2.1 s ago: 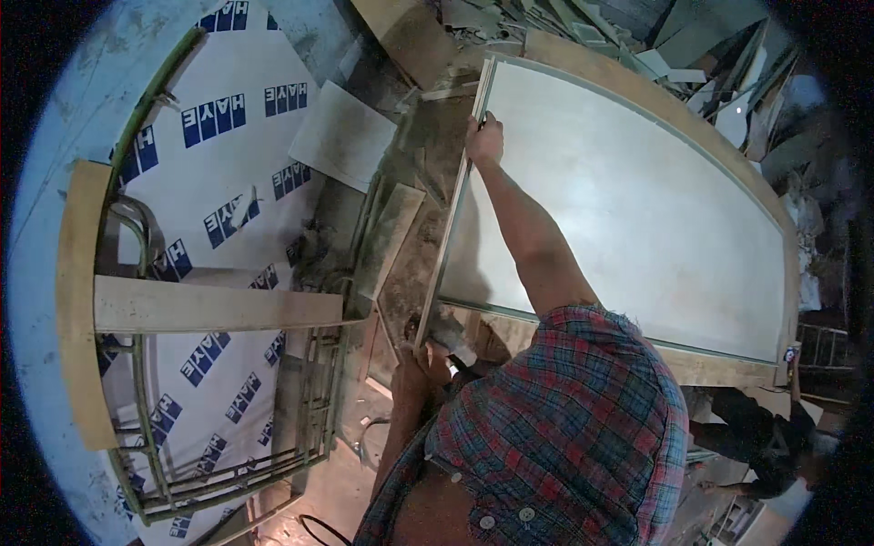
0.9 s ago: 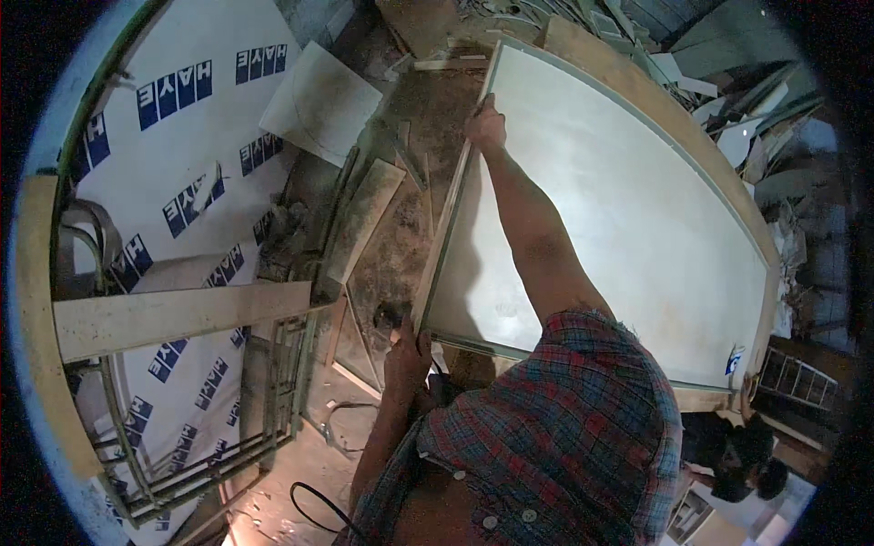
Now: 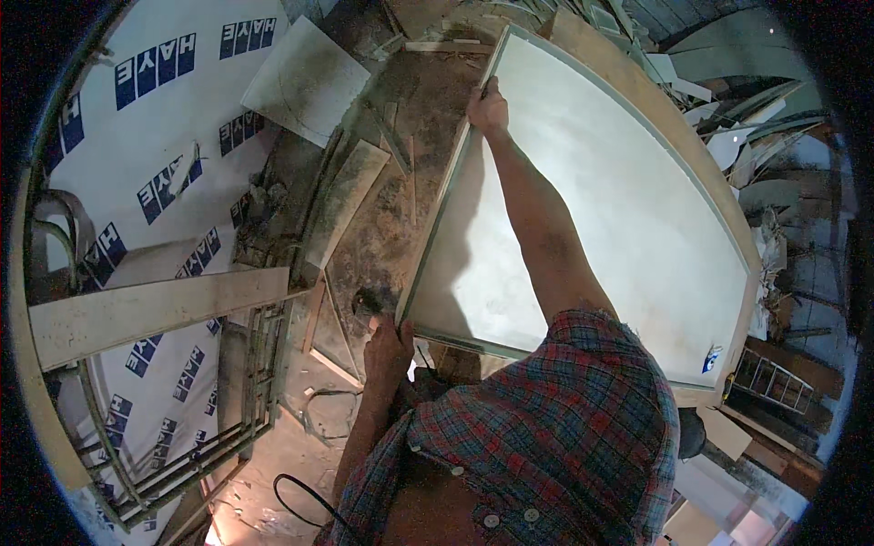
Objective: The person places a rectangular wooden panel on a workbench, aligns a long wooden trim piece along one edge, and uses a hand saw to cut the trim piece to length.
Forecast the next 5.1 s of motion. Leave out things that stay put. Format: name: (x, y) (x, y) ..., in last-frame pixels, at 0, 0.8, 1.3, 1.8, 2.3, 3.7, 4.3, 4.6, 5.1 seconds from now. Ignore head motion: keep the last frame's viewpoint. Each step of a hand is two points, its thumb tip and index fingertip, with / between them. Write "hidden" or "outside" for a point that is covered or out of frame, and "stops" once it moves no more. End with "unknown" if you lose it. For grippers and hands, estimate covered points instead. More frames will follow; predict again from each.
long wooden trim strip: (406, 303) (411, 303) (409, 318) (412, 326) (411, 340) (393, 306) (389, 303) (392, 303) (389, 312)
left hand: (407, 321)/(394, 318) (412, 322)/(399, 314) (406, 345)/(397, 329) (414, 344)/(403, 324) (413, 347)/(399, 325) (395, 331)/(392, 322) stops
right hand: (474, 87)/(493, 77) (478, 91)/(499, 78) (482, 85)/(499, 79) (495, 86)/(506, 78) (499, 86)/(513, 74) (437, 165)/(461, 154) (435, 168)/(455, 159) stops

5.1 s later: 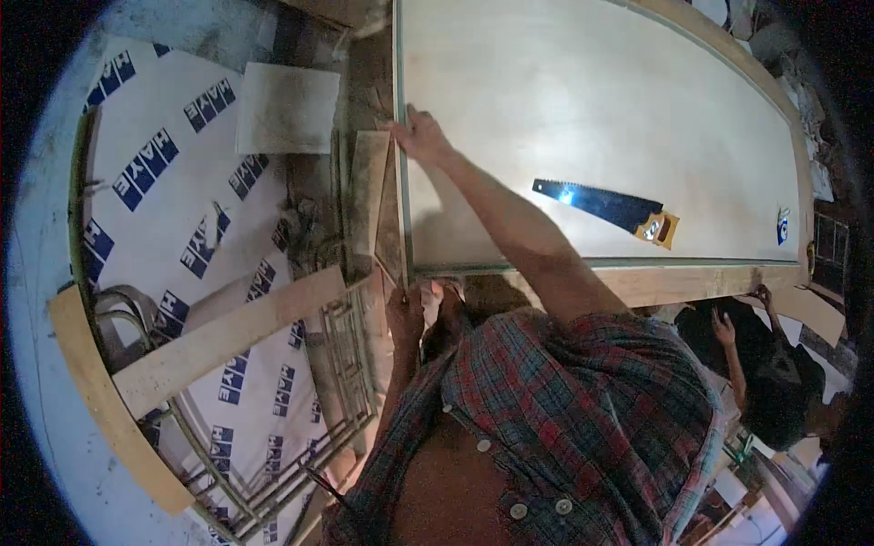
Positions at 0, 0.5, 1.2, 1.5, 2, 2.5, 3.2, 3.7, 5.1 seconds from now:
long wooden trim strip: (406, 266) (404, 272) (397, 280) (412, 275) (427, 259) (420, 254) (433, 281) (376, 442) (711, 337)
hand saw with yellow handle: (613, 209) (613, 209) (605, 212) (606, 206) (620, 201) (587, 210) (568, 238) stops
left hand: (415, 283)/(415, 287) (411, 285)/(406, 279) (404, 287)/(407, 297) (420, 282)/(412, 276) (434, 281)/(410, 264) (432, 282)/(411, 265) (448, 300)/(422, 282) (352, 430)/(319, 429) unknown
right hand: (393, 122)/(410, 114) (615, 169)/(622, 153) (655, 234)/(668, 227) (666, 222)/(667, 229) (682, 225)/(677, 224) (642, 240)/(646, 239) (487, 275)/(474, 258) (395, 324)/(382, 322) (425, 400)/(437, 407)

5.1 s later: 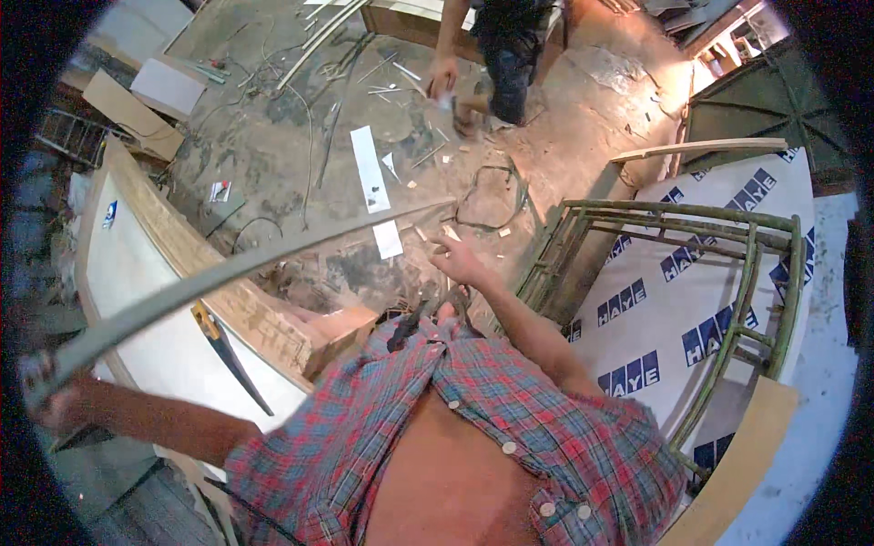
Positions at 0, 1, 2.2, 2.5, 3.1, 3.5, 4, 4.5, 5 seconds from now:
long wooden trim strip: (123, 325) (281, 468) (332, 437) (336, 438) (310, 456) (309, 488) (334, 446) (304, 473) (298, 486)
right hand: (432, 256)/(431, 235) (373, 301)/(373, 305) (412, 239)/(408, 254) (309, 430)/(290, 412) (323, 422)/(310, 421) (360, 397)/(353, 382) (324, 453)/(303, 438) (305, 479)/(297, 475) (306, 482)/(300, 477)

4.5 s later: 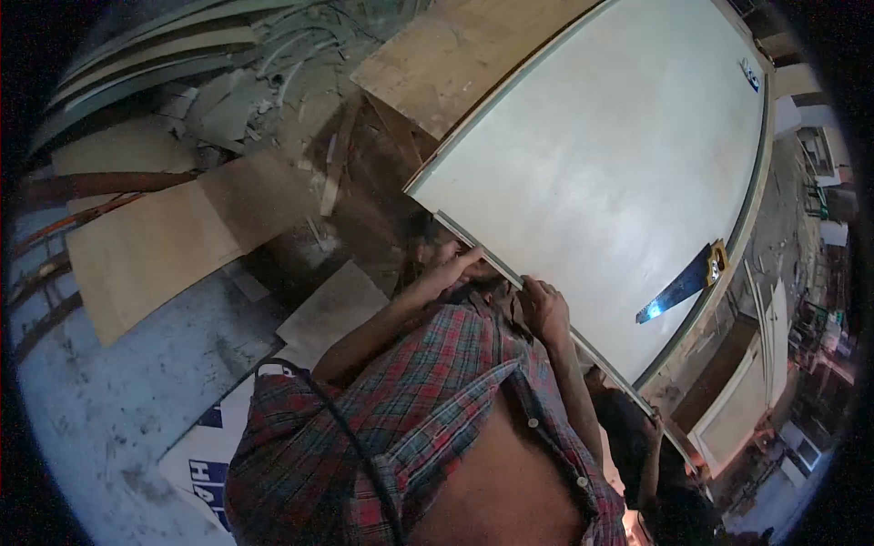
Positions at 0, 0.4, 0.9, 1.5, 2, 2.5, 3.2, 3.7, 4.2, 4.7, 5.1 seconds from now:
long wooden trim strip: (594, 355) (586, 348) (580, 342) (587, 357) (589, 350) (593, 356) (592, 356) (590, 355) (571, 339) (552, 324) (579, 346)
left hand: (482, 240)/(481, 244) (423, 212)/(415, 191) (425, 215)/(425, 198) (423, 203)/(430, 194) (430, 185)/(440, 182) (430, 185)/(440, 181) (448, 182)/(434, 177) (451, 184)/(433, 181) (435, 191)/(441, 206) (431, 199)/(442, 211) (431, 203)/(440, 210)

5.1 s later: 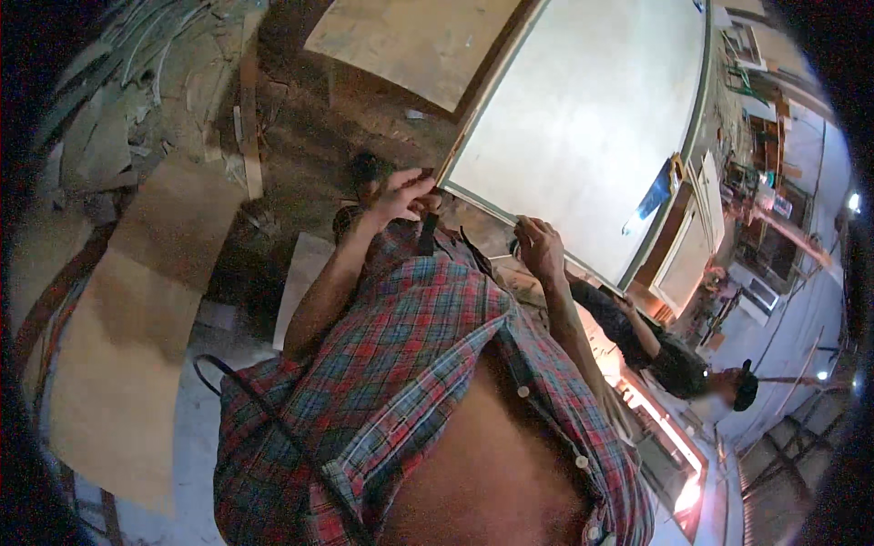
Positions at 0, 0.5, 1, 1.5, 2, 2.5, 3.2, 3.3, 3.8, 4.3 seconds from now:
long wooden trim strip: (601, 280) (605, 279) (603, 279) (612, 283) (605, 287) (605, 295) (604, 296) (608, 298) (604, 294) (601, 274)
hand saw with yellow handle: (655, 195) (655, 195) (655, 195) (655, 195) (655, 195) (655, 195) (639, 215) (651, 214) (639, 282) (603, 289)
left hand: (432, 176)/(435, 176) (426, 178)/(417, 155) (501, 197)/(521, 165) (589, 267)/(595, 246) (599, 279)/(597, 266) (591, 292)/(597, 282) (587, 294)/(590, 286) (590, 294)/(592, 288) (594, 293)/(598, 284) (593, 274)/(601, 264)
right hand: (522, 229)/(519, 215) (515, 226)/(516, 213) (513, 225)/(523, 208) (605, 292)/(615, 286) (660, 227)/(671, 215) (666, 176)/(668, 163) (676, 236)/(678, 227) (679, 252)/(682, 243) (646, 332)/(646, 324) (612, 338)/(621, 329)

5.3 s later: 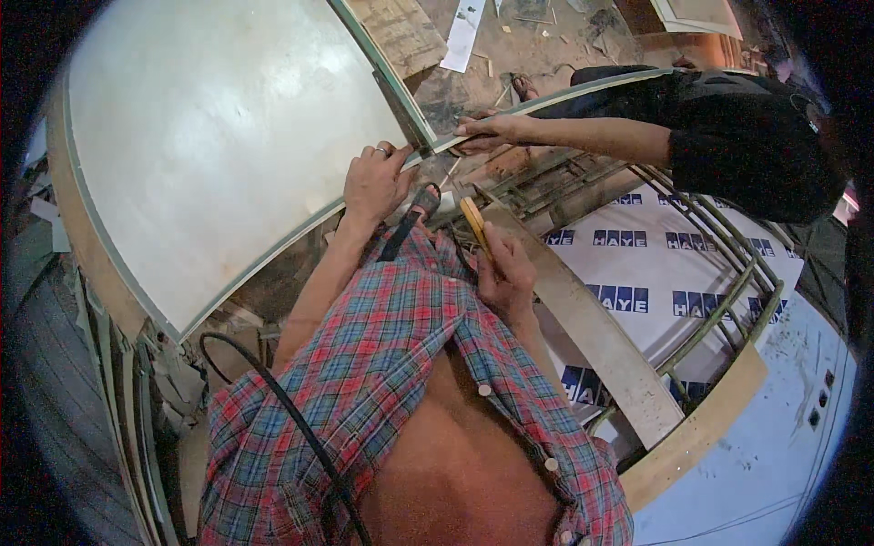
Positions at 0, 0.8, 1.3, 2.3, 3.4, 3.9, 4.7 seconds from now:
long wooden trim strip: (422, 154) (414, 144) (386, 118) (404, 75) (378, 73) (367, 83) (397, 125)
hand saw with yellow handle: (440, 161) (563, 151) (506, 131) (469, 100) (433, 87) (437, 88) (538, 69)
left hand: (404, 169)/(409, 144) (401, 160)/(398, 138) (367, 133)/(362, 119) (392, 87)/(392, 66) (384, 81)/(363, 75) (367, 94)/(354, 85) (387, 151)/(378, 117)
right hand: (484, 247)/(492, 219) (559, 274)/(579, 252) (528, 237)/(543, 214) (510, 190)/(521, 166) (475, 165)/(483, 141) (488, 171)/(496, 146) (541, 182)/(547, 172)

